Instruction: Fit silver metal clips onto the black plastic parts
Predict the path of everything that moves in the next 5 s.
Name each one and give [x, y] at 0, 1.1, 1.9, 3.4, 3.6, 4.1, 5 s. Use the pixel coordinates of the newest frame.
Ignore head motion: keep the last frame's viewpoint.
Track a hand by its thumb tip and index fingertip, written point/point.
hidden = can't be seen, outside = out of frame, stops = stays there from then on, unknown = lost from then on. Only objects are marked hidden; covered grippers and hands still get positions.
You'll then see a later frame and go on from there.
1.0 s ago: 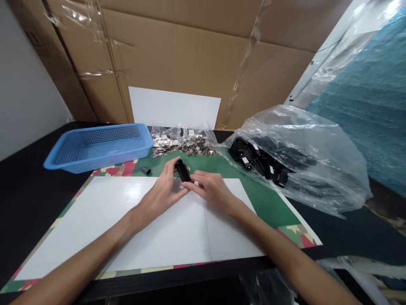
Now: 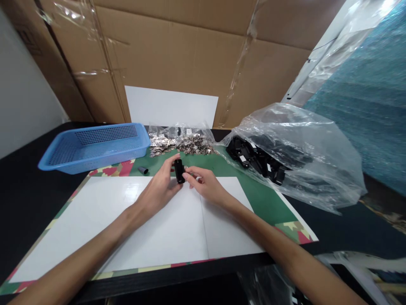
black plastic part: hidden hidden hidden hidden [263, 150] [232, 149] [211, 162]
small dark gray tube: [143, 170] [143, 170] [143, 170] [159, 171] stops
left hand: [181, 182]/[180, 155] [178, 162]/[182, 164] [181, 165]/[183, 162] [161, 169]/[161, 169] [161, 169]/[161, 168] [162, 169]/[162, 169] [164, 170]/[165, 171]
right hand: [184, 175]/[182, 177] [180, 178]/[185, 186] [179, 182]/[184, 184] [274, 143]/[271, 146] [269, 138]/[267, 146] [238, 140]/[239, 149] [215, 158]/[211, 160]

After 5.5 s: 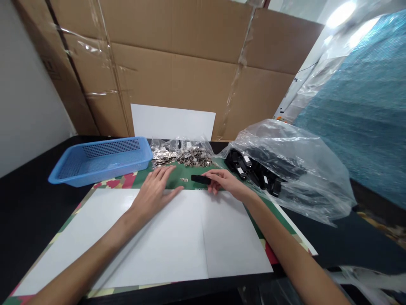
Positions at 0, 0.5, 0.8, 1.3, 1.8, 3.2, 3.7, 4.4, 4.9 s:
black plastic part: [201, 180] [182, 183] [181, 183] [180, 183] [183, 186] [177, 181] [178, 180] [188, 193] [187, 192]
left hand: [180, 187]/[177, 169] [179, 188]/[183, 180] [181, 189]/[182, 180] [181, 188]/[181, 180] [180, 190]/[183, 183] [180, 187]/[176, 184] [181, 186]/[177, 184] [183, 195]/[186, 187] [182, 195]/[185, 188]
right hand: [206, 174]/[201, 178] [193, 189]/[185, 177] [195, 187]/[188, 174] [194, 186]/[188, 173] [194, 186]/[190, 175] [189, 194]/[185, 181] [187, 192]/[186, 179] [193, 189]/[182, 182] [193, 183]/[184, 182]

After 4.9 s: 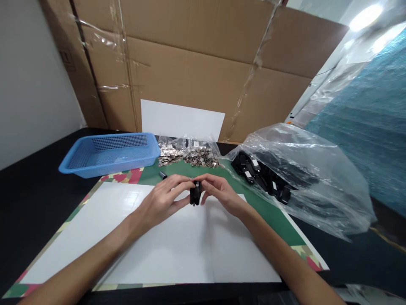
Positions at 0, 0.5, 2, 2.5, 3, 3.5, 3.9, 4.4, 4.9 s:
black plastic part: [195, 192] [190, 186] [193, 198] [190, 191] [189, 189] [188, 190] [188, 189] [189, 188] [188, 194]
left hand: [189, 194]/[194, 187] [191, 192]/[199, 176] [189, 203]/[198, 194] [191, 197]/[194, 186] [192, 196]/[192, 186] [191, 196]/[190, 188] [192, 195]/[189, 189] [191, 194]/[190, 183] [193, 199]/[195, 187]
right hand: [202, 183]/[192, 181] [204, 180]/[198, 177] [200, 191]/[201, 195] [198, 186]/[196, 188] [196, 184]/[194, 187] [196, 185]/[193, 187] [198, 185]/[195, 186] [202, 182]/[200, 181] [206, 189]/[198, 186]

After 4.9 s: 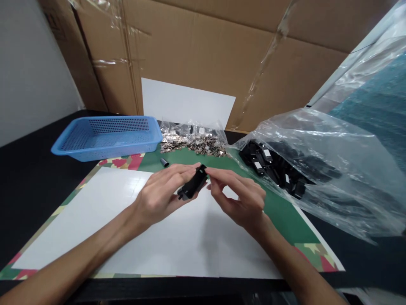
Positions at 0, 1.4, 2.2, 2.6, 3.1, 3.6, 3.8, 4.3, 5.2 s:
black plastic part: [193, 183] [193, 182] [190, 173] [192, 176] [193, 180] [211, 174] [243, 165] [262, 158] hidden
left hand: [199, 190]/[203, 176] [198, 184]/[198, 176] [196, 178]/[190, 170] [198, 181]/[191, 174] [196, 183]/[192, 180] [198, 181]/[191, 160] [192, 173]/[186, 166] [166, 152]/[164, 152] [170, 160]/[166, 155]
right hand: [214, 179]/[206, 175] [209, 182]/[197, 176] [208, 172]/[203, 172] [207, 172]/[202, 175] [206, 176]/[198, 176] [214, 183]/[213, 183] [250, 160]/[247, 169] [262, 151]/[257, 155] [196, 191]/[197, 171]

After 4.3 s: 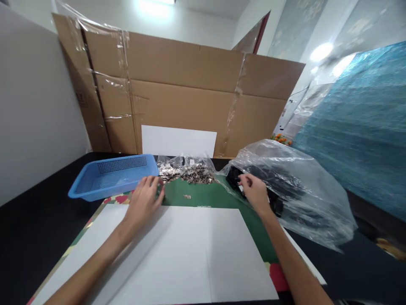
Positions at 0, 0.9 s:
right hand: [240, 177]/[238, 180] [189, 219]/[190, 199]

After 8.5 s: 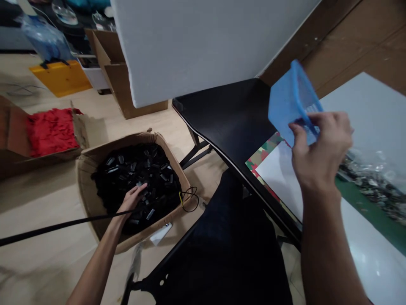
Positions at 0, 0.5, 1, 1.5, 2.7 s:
blue plastic basket: [296, 106] [213, 175] [146, 176] [160, 186] [141, 191]
handful of black plastic parts: [138, 191] [127, 193] [103, 195] [151, 193] [134, 196]
right hand: [292, 125]/[297, 118] [203, 254]/[175, 222] [125, 242]/[122, 234] [144, 232]/[139, 223] [165, 218]/[157, 223]

